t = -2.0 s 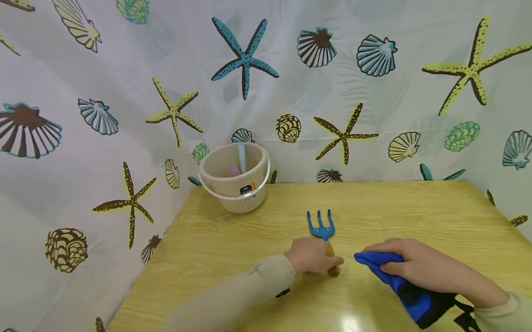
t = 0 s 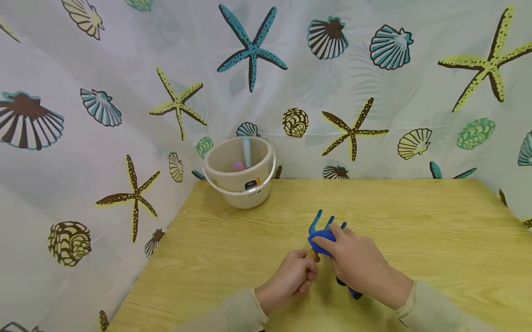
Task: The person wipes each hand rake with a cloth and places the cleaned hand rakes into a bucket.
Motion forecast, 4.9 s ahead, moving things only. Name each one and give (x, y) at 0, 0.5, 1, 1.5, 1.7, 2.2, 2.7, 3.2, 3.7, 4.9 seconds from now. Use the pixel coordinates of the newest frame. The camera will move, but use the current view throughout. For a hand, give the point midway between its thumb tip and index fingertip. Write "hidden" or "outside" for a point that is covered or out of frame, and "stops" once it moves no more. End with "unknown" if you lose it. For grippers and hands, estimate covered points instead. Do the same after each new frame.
blue hand rake with wooden handle: (314, 252) (311, 251) (313, 257) (317, 262) (317, 260) (316, 259) (316, 261) (314, 258) (317, 259) (312, 255)
blue and black cloth: (331, 251) (328, 249) (321, 240) (322, 235) (326, 223) (326, 225) (324, 233) (331, 247) (338, 227) (340, 233)
left hand: (318, 262) (317, 262) (316, 270) (318, 275) (319, 274) (320, 274) (322, 275) (319, 270) (322, 273) (320, 267)
right hand: (321, 242) (320, 243) (315, 237) (319, 234) (319, 228) (318, 230) (321, 237) (324, 246) (331, 226) (333, 239)

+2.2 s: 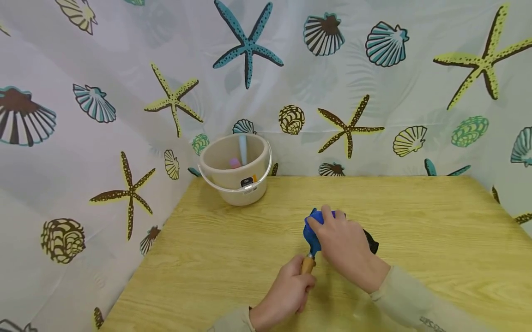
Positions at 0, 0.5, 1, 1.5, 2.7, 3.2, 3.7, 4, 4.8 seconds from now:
blue and black cloth: (321, 222) (319, 230) (326, 243) (333, 224) (335, 230) (338, 230) (337, 238) (330, 248) (324, 245)
right hand: (314, 227) (316, 234) (319, 242) (326, 223) (328, 236) (332, 232) (332, 237) (323, 245) (319, 245)

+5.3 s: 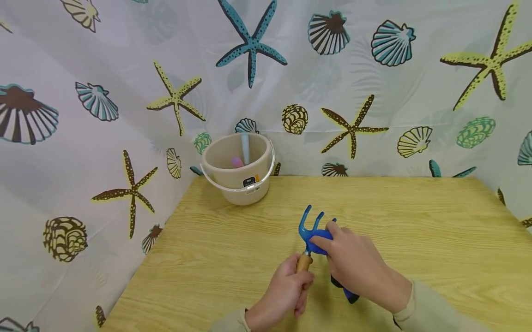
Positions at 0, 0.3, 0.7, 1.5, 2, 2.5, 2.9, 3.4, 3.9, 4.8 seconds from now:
blue hand rake with wooden handle: (307, 253) (307, 252) (305, 249) (307, 251) (309, 253) (306, 251) (315, 259) (314, 258) (316, 263) (311, 258)
blue and black cloth: (324, 244) (318, 239) (315, 234) (338, 219) (335, 212) (318, 240) (316, 229) (319, 230) (327, 218) (329, 235)
left hand: (314, 266) (315, 265) (312, 260) (315, 262) (318, 263) (315, 262) (320, 274) (318, 271) (320, 277) (318, 271)
right hand: (317, 242) (312, 237) (310, 233) (330, 223) (327, 216) (313, 239) (312, 230) (316, 231) (322, 222) (327, 236)

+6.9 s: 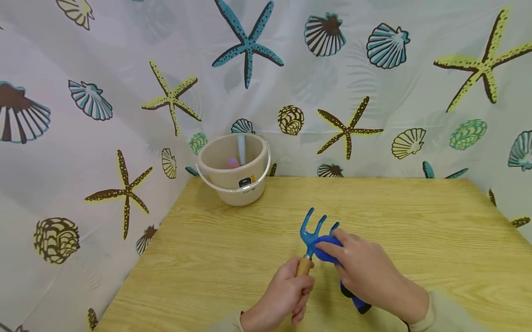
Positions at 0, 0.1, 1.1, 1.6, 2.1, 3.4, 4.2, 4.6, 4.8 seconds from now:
blue and black cloth: (332, 251) (329, 253) (321, 247) (316, 239) (329, 244) (333, 255) (322, 248) (327, 231) (331, 223)
right hand: (324, 248) (320, 251) (316, 247) (309, 238) (321, 244) (317, 240) (312, 242) (321, 232) (326, 227)

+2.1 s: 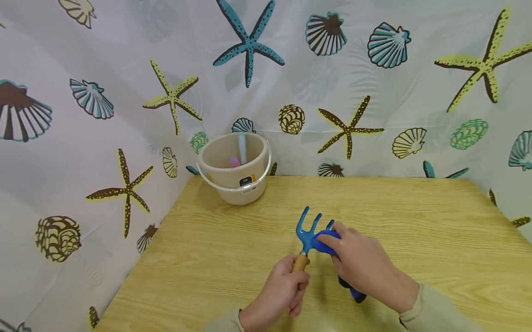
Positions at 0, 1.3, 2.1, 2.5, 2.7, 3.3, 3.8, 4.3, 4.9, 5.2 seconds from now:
blue hand rake with wooden handle: (303, 254) (309, 255) (302, 251) (310, 261) (309, 260) (313, 261) (313, 259) (309, 258) (305, 254) (305, 255)
blue and black cloth: (330, 243) (333, 254) (322, 247) (327, 230) (332, 223) (321, 223) (316, 231) (315, 236) (334, 239) (340, 232)
left hand: (311, 265) (315, 268) (311, 265) (315, 274) (315, 274) (318, 276) (319, 272) (315, 271) (313, 268) (312, 268)
right hand: (322, 243) (318, 239) (313, 241) (321, 231) (327, 226) (316, 227) (314, 230) (312, 236) (329, 239) (336, 231)

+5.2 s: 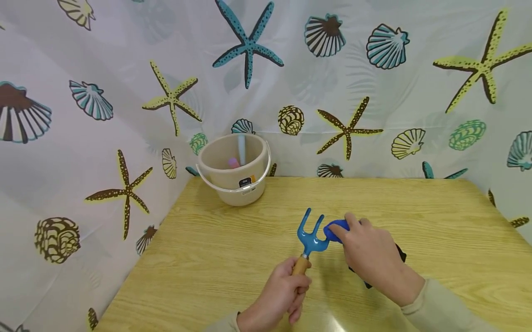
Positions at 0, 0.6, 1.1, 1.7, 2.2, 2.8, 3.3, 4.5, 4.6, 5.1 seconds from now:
blue and black cloth: (339, 232) (344, 228) (337, 224) (318, 243) (340, 233) (316, 233) (308, 242) (314, 243) (320, 241) (327, 234)
left hand: (312, 268) (306, 257) (307, 255) (305, 257) (306, 261) (305, 262) (305, 267) (310, 269) stops
right hand: (335, 232) (334, 226) (326, 221) (309, 241) (324, 218) (310, 230) (304, 242) (311, 244) (315, 239) (323, 237)

